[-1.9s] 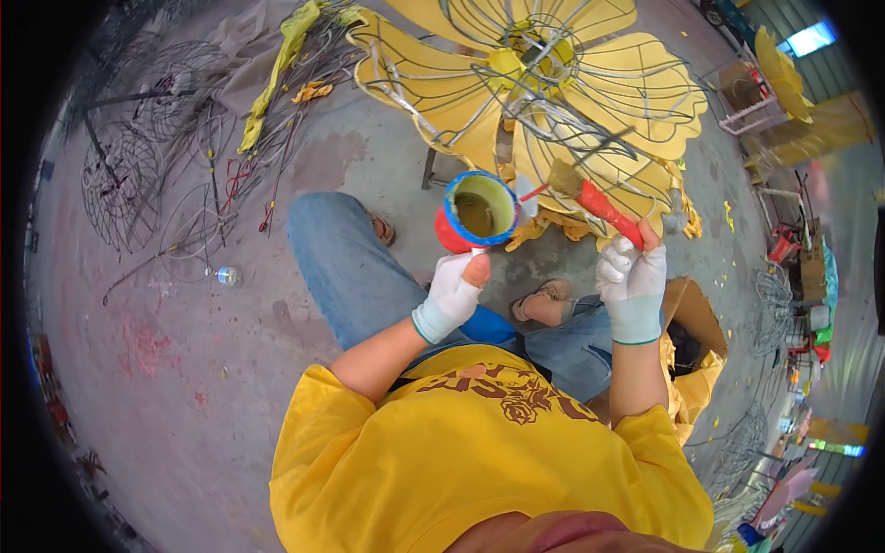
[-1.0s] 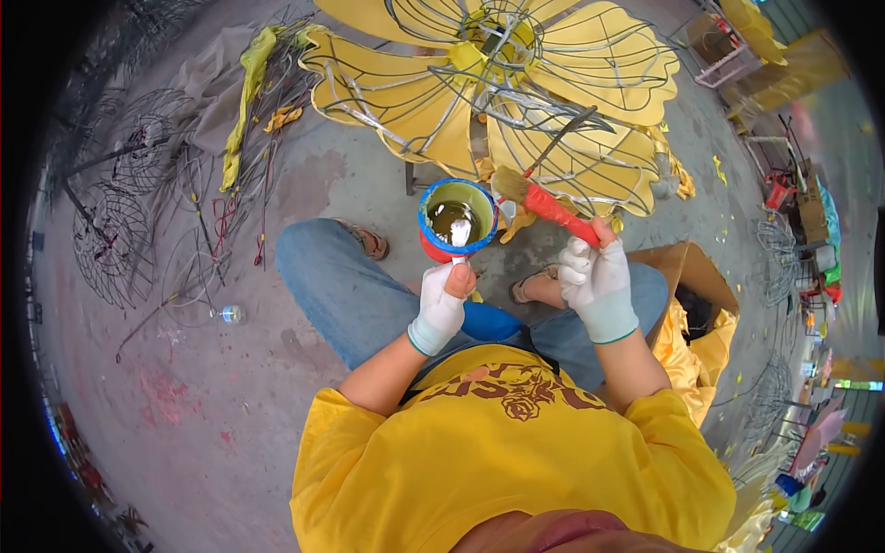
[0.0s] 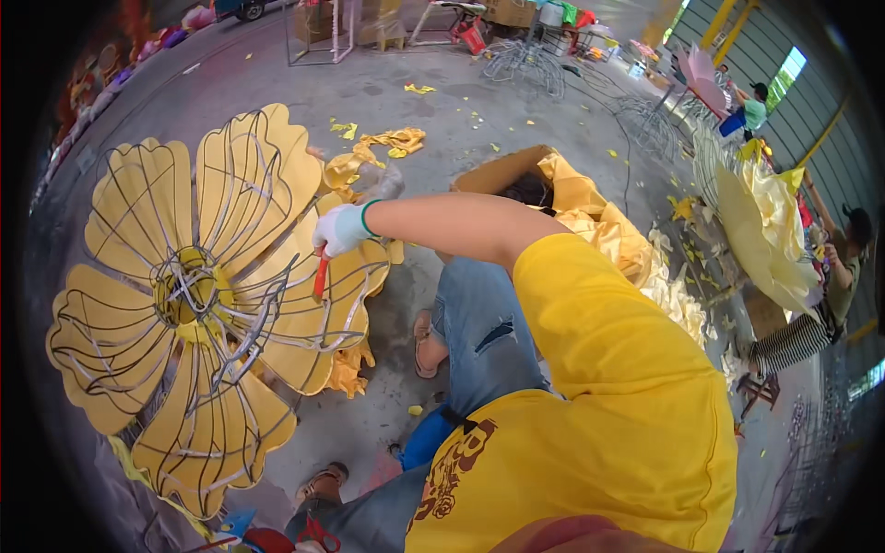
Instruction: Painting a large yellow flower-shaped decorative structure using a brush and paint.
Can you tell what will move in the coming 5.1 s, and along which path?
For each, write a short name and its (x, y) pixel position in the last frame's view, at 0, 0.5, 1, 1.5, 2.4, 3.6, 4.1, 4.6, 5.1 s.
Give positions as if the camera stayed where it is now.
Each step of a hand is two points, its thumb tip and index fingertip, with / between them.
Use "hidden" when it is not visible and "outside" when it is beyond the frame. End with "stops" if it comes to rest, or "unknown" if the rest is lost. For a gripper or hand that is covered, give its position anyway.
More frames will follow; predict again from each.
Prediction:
red paint cup with blue rim: (260, 541) outside outside outside outside (185, 535) stops
red-handled paintbrush: (321, 272) (314, 255) (270, 273) (277, 285) (399, 239) (401, 260) (423, 235) (384, 240) (401, 235)
red-handled scissors: (317, 531) (296, 529) (285, 544) (265, 540) (218, 526) (217, 510) stops
left hand: outside outside outside outside outside/(215, 551) (187, 529)/(207, 525) stops
right hand: (328, 259)/(324, 255) (322, 245)/(320, 243) (281, 258)/(280, 255) (285, 264)/(282, 265) (428, 218)/(425, 210) (419, 269)/(429, 258) (456, 208)/(451, 212) (378, 212)/(397, 201) (400, 217)/(418, 213)

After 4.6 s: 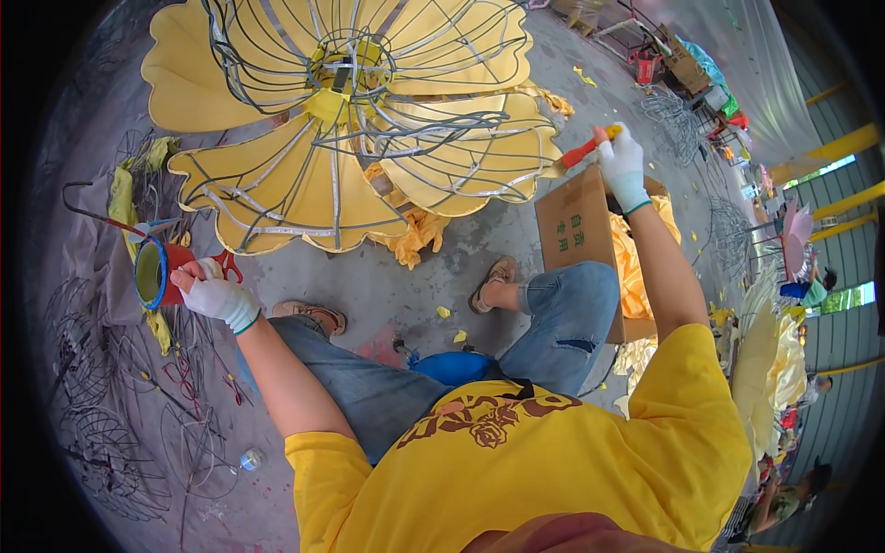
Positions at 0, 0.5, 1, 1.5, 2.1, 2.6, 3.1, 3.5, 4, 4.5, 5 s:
red-handled paintbrush: (581, 151) (599, 156) (591, 186) (596, 162) (566, 161) (559, 146) (565, 154) (571, 154) (606, 167) (573, 191) (596, 175)
right hand: (596, 131)/(606, 135) (611, 145)/(618, 152) (589, 191)/(597, 194) (600, 162)/(608, 163) (582, 145)/(590, 150) (578, 134)/(585, 141) (586, 139)/(590, 147) (589, 144)/(595, 152) (627, 153)/(631, 160) (599, 187)/(597, 197) (624, 174)/(618, 182)

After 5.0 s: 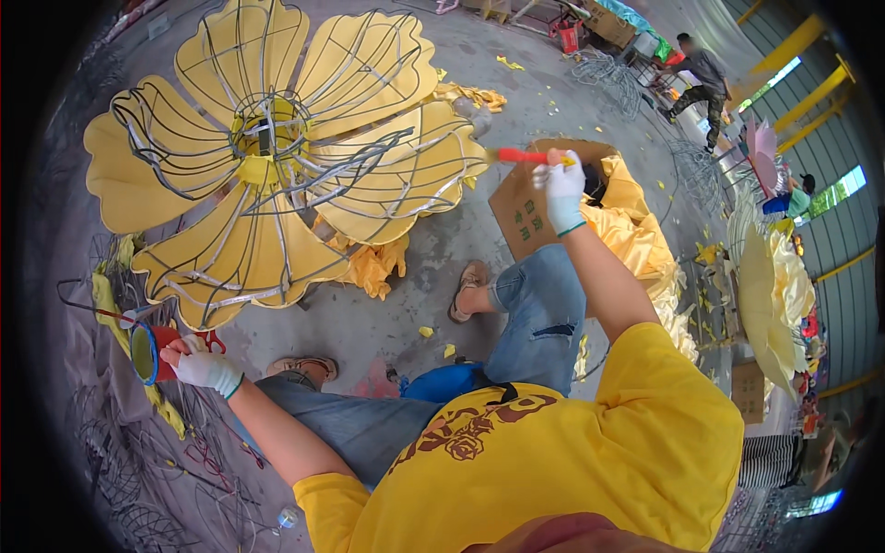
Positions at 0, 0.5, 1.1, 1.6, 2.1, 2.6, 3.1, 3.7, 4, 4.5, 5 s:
red-handled paintbrush: (524, 156) (501, 169) (500, 195) (500, 178) (508, 165) (491, 180) (457, 199) (389, 199) (353, 194) (330, 195) (308, 186)
right hand: (551, 147)/(549, 157) (529, 153)/(532, 162) (519, 198)/(517, 206) (539, 162)/(534, 172) (545, 154)/(538, 164) (518, 156)/(519, 169) (474, 186)/(481, 189) (401, 197)/(402, 189) (367, 204)/(374, 196) (339, 210)/(345, 203) (310, 191)/(324, 191)

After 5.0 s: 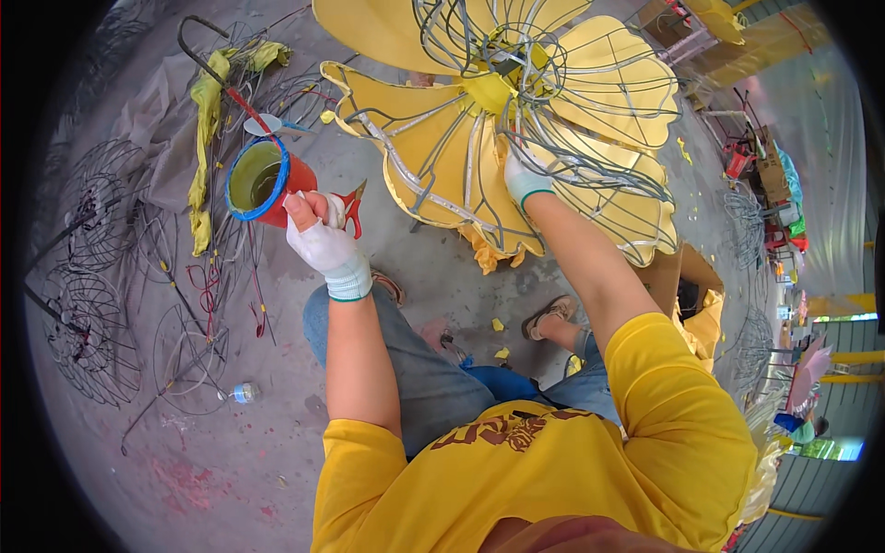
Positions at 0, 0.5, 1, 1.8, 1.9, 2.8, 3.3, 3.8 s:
red paint cup with blue rim: (270, 184) (268, 186) (274, 191) (272, 190) (272, 186) (283, 176) (281, 179) (293, 178)
red-handled paintbrush: (510, 140) (547, 178) (650, 245) (638, 215) (625, 208) (611, 210) (660, 241) (654, 233)
red-handled scissors: (353, 206) (353, 211) (356, 220) (355, 219) (352, 217) (362, 213) (360, 213) (369, 218)
left hand: (286, 195)/(320, 220) (282, 198)/(317, 219) (287, 196)/(320, 217) (285, 197)/(316, 223) (286, 194)/(315, 224) (297, 186)/(327, 210) (296, 186)/(326, 213) (308, 184)/(335, 208)
right hand: (513, 146)/(517, 154) (546, 197)/(550, 194) (668, 266)/(664, 258) (663, 195)/(657, 199) (648, 189)/(644, 196) (629, 201)/(625, 202) (686, 240)/(684, 240) (670, 237)/(670, 242)

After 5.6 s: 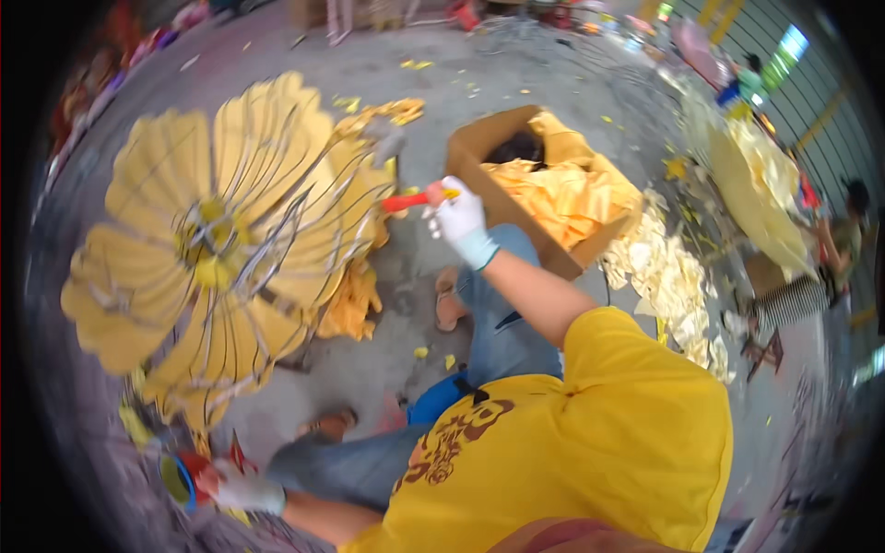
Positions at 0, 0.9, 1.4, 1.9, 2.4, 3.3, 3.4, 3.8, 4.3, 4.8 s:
red paint cup with blue rim: (188, 480) (386, 350) (379, 354) (377, 358) (373, 354) (238, 478) (211, 489) (181, 494) (189, 502) (189, 498)
red-handled paintbrush: (411, 200) (399, 352) (406, 336) (407, 333) (402, 339) (309, 288) (296, 296) (271, 283) (254, 266) (267, 281)
red-handled scissors: (238, 455) hidden hidden hidden hidden (302, 472) (270, 477) (209, 471) stops
left hand: (207, 461)/(214, 462) (421, 379)/(439, 388) (424, 374)/(429, 384) (416, 377)/(426, 389) (413, 371)/(421, 381) (268, 492)/(304, 489) (235, 499)/(269, 494) (194, 491)/(216, 478) (203, 500)/(226, 492) (204, 498)/(227, 488)
right hand: (432, 188)/(433, 197) (414, 346)/(416, 339) (425, 309)/(427, 314) (435, 324)/(424, 316) (427, 301)/(424, 312) (329, 282)/(321, 268) (314, 291)/(307, 281) (291, 285)/(291, 281) (262, 275)/(266, 264) (284, 289)/(287, 282)

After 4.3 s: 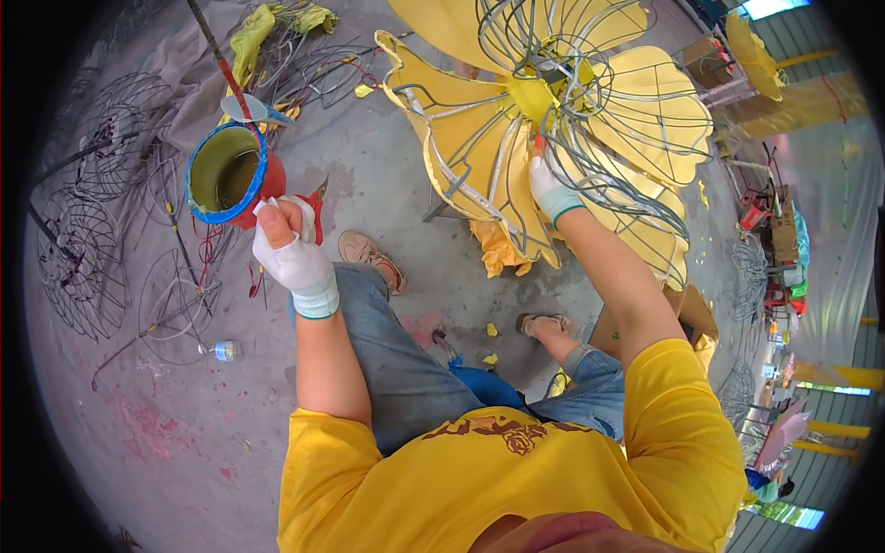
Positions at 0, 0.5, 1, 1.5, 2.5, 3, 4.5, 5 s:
red paint cup with blue rim: (235, 176) (244, 176) (250, 170) (257, 168) (268, 166) (258, 170) (269, 166) (267, 166)
red-handled paintbrush: (539, 145) (542, 172) (538, 154) (543, 186) (552, 202) (546, 197) (557, 212) (722, 200)
red-handled scissors: (315, 205) (323, 209) (327, 209) (333, 208) (340, 207) (331, 203) (341, 209) (345, 205)
left hand: (260, 205)/(293, 234) (268, 207)/(301, 234) (276, 205)/(307, 235) (284, 199)/(310, 231) (298, 202)/(321, 232) (286, 209)/(313, 239) (293, 201)/(318, 232) (292, 203)/(318, 234)
right hand: (537, 159)/(544, 157) (543, 197)/(547, 195) (537, 178)/(541, 174) (551, 212)/(554, 206) (563, 225)/(565, 217) (547, 217)/(550, 213) (566, 241)/(564, 234) (758, 228)/(747, 223)

